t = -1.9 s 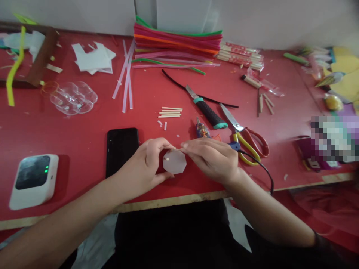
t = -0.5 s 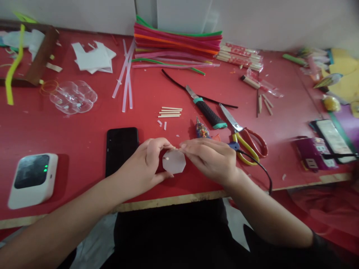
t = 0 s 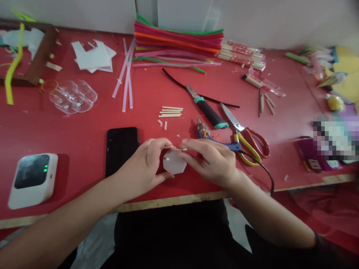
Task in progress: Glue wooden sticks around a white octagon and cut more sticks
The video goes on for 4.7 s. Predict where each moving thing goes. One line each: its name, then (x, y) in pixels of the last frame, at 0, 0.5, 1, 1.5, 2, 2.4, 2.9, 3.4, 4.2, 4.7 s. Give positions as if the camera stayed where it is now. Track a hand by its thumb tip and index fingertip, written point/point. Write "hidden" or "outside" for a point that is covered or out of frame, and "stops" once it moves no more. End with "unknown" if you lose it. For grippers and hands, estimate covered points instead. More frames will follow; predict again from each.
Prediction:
white octagon with glued sticks: (174, 161) (174, 161) (174, 161) (174, 161) (174, 161) (179, 154) (181, 147) (179, 149) (161, 136) (158, 132)
short wooden stick: (182, 149) (182, 150) (181, 149) (181, 149) (182, 148) (184, 126) (191, 120) (192, 122) (162, 108) (162, 105)
left hand: (171, 173)/(174, 147) (172, 172)/(175, 147) (171, 172)/(174, 147) (171, 172)/(174, 147) (171, 172)/(172, 147) (175, 170)/(153, 133) (172, 155)/(154, 123) (173, 161)/(158, 124) (163, 149)/(139, 121) (159, 143)/(136, 121)
right hand: (182, 154)/(182, 146) (189, 152)/(184, 151) (187, 152)/(184, 155) (186, 152)/(184, 156) (188, 157)/(191, 140) (192, 165)/(201, 137) (196, 154)/(196, 149) (201, 147)/(195, 150) (198, 148)/(195, 146) (209, 146)/(205, 146)

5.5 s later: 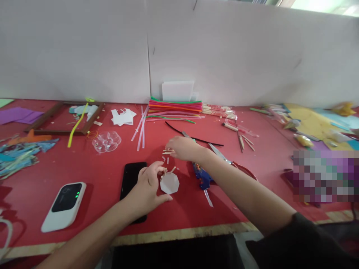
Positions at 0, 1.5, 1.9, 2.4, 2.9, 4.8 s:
white octagon with glued sticks: (169, 183) (173, 187) stops
blue hot glue gun: (203, 175) (203, 175) (203, 175) (203, 175) (203, 175) (211, 176)
short wooden stick: (169, 149) hidden (179, 173) (180, 177) (180, 176) (184, 173)
left hand: (172, 197)/(165, 170) (165, 189)/(166, 160) (164, 191)/(168, 169) (172, 199)/(171, 171) (170, 198)/(174, 170) (173, 200)/(172, 177)
right hand: (171, 153)/(168, 152) (176, 172)/(169, 173) (181, 174)/(177, 173) (184, 179)/(181, 180) (184, 177)/(181, 178) (216, 186)/(217, 187)

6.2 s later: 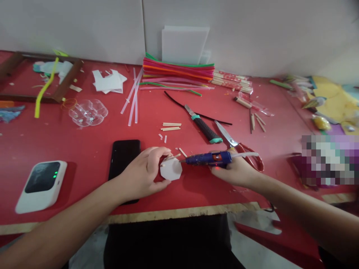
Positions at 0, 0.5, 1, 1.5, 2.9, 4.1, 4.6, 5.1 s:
blue hot glue gun: (209, 158) (210, 159) (216, 160) (219, 162) (218, 167) (205, 150) stops
short wooden stick: (184, 154) (184, 154) (184, 154) (184, 154) (184, 154) (191, 143) (193, 141) (213, 132)
short wooden stick: (176, 156) (176, 156) (183, 154) (185, 157) (189, 160) (178, 155) (176, 155) (175, 153)
left hand: (168, 178)/(172, 155) (169, 178)/(173, 155) (167, 176)/(166, 147) (169, 178)/(166, 150) (170, 180)/(169, 152) (169, 179)/(167, 150) (168, 177)/(170, 154) (171, 181)/(172, 150)
right hand: (213, 169)/(217, 170) (212, 171)/(219, 170) (216, 171)/(221, 169) (218, 172)/(225, 171) (219, 170)/(222, 170) (195, 147)/(195, 150) (197, 148)/(194, 155) (205, 138)/(205, 125)

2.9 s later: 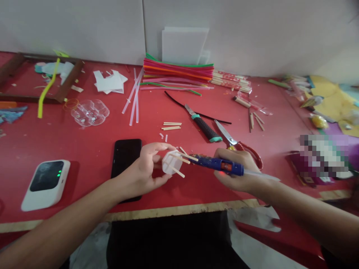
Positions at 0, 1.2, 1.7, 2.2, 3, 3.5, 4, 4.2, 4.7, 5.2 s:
blue hot glue gun: (219, 164) (207, 144) stops
short wooden stick: (185, 152) (192, 142) (193, 142) (214, 134) (194, 144) (192, 142) (185, 149) (185, 151) (184, 152) (183, 154)
short wooden stick: (190, 158) (180, 153) (177, 153) (176, 152) stops
right hand: (219, 168)/(222, 168) (195, 145)/(196, 148) (197, 147)/(195, 154) (206, 136)/(205, 123) (192, 145)/(198, 139) (193, 146)/(196, 135) (187, 150)/(187, 145) (187, 152)/(187, 147) (185, 154)/(184, 152) (184, 155)/(182, 153)

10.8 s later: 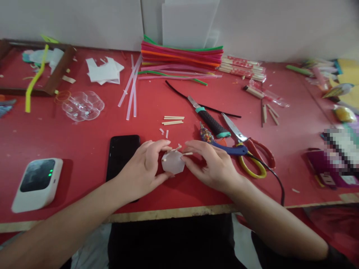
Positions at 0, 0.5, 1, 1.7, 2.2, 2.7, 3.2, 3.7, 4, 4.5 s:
blue hot glue gun: (213, 143) (213, 143) (213, 143) (213, 143) (213, 148) (218, 155) (225, 164) (220, 164) stops
short wooden stick: (187, 154) (186, 153) (186, 154) (183, 153) (181, 151) (180, 150) (182, 151) (185, 151) stops
left hand: (170, 172)/(171, 144) (172, 172)/(172, 149) (171, 172)/(172, 147) (173, 183)/(169, 147) (168, 174)/(171, 144) (169, 172)/(171, 149) stops
right hand: (186, 157)/(184, 145) (194, 156)/(188, 158) (193, 156)/(189, 159) (217, 143)/(207, 136) (228, 156)/(216, 141) unknown

